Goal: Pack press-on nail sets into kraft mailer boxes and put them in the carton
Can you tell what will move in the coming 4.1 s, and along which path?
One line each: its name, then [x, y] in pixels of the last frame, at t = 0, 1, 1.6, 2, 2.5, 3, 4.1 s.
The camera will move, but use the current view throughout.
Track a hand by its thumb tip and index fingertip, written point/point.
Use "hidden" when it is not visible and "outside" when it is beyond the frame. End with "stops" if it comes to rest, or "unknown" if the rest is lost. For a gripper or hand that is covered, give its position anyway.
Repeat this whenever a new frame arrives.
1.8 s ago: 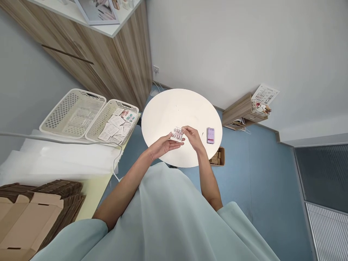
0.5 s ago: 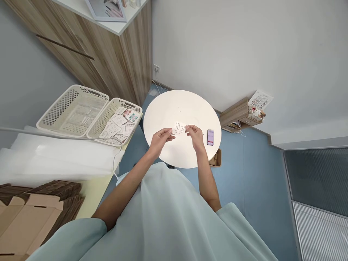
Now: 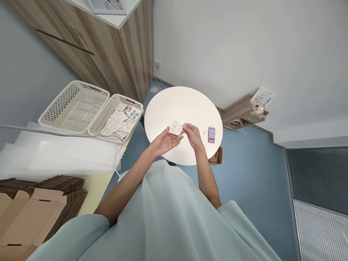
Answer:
card of pink press-on nails: [176, 128] [176, 130] [176, 130] [175, 132] [172, 136] [166, 139] [162, 142]
left hand: [171, 124]/[180, 131] [172, 130]/[171, 131] [171, 127]/[172, 131] [175, 129]/[172, 126] [175, 130]/[175, 130] [169, 136]/[163, 132] [133, 129]/[128, 121]
right hand: [182, 124]/[181, 128] [183, 127]/[183, 131] [182, 131]/[181, 131] [182, 137]/[182, 133] [178, 139]/[177, 137] [167, 140]/[167, 143] [153, 135]/[153, 134]

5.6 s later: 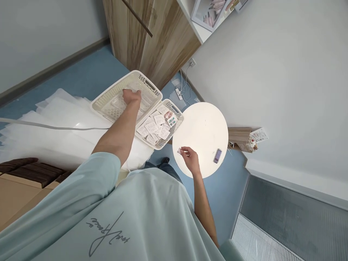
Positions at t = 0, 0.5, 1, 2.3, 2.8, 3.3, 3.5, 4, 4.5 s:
clear hinged plastic case: hidden [146, 103] [203, 147] [213, 172] [213, 175] [215, 169] [215, 167] [211, 165] [196, 160]
left hand: [140, 92]/[131, 92] [155, 100]/[146, 99] [203, 154]/[194, 145] [219, 178]/[213, 167] [218, 180]/[212, 170] [217, 173]/[211, 164] [215, 174]/[210, 162] [209, 169]/[204, 154] [198, 167]/[193, 153]
right hand: [181, 150]/[180, 149] [184, 151]/[182, 149] [212, 154]/[209, 149] [213, 178]/[210, 168] [216, 181]/[209, 172] [219, 173]/[211, 166] [219, 169]/[212, 167] [219, 163]/[211, 163] [204, 155]/[199, 156]

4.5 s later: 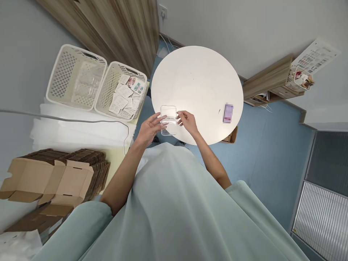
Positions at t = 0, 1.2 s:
card of pink press-on nails: [170, 120] [183, 118]
left hand: [166, 126]/[162, 113] [159, 129]/[158, 117]
right hand: [177, 111]/[176, 115] [186, 119]/[188, 117]

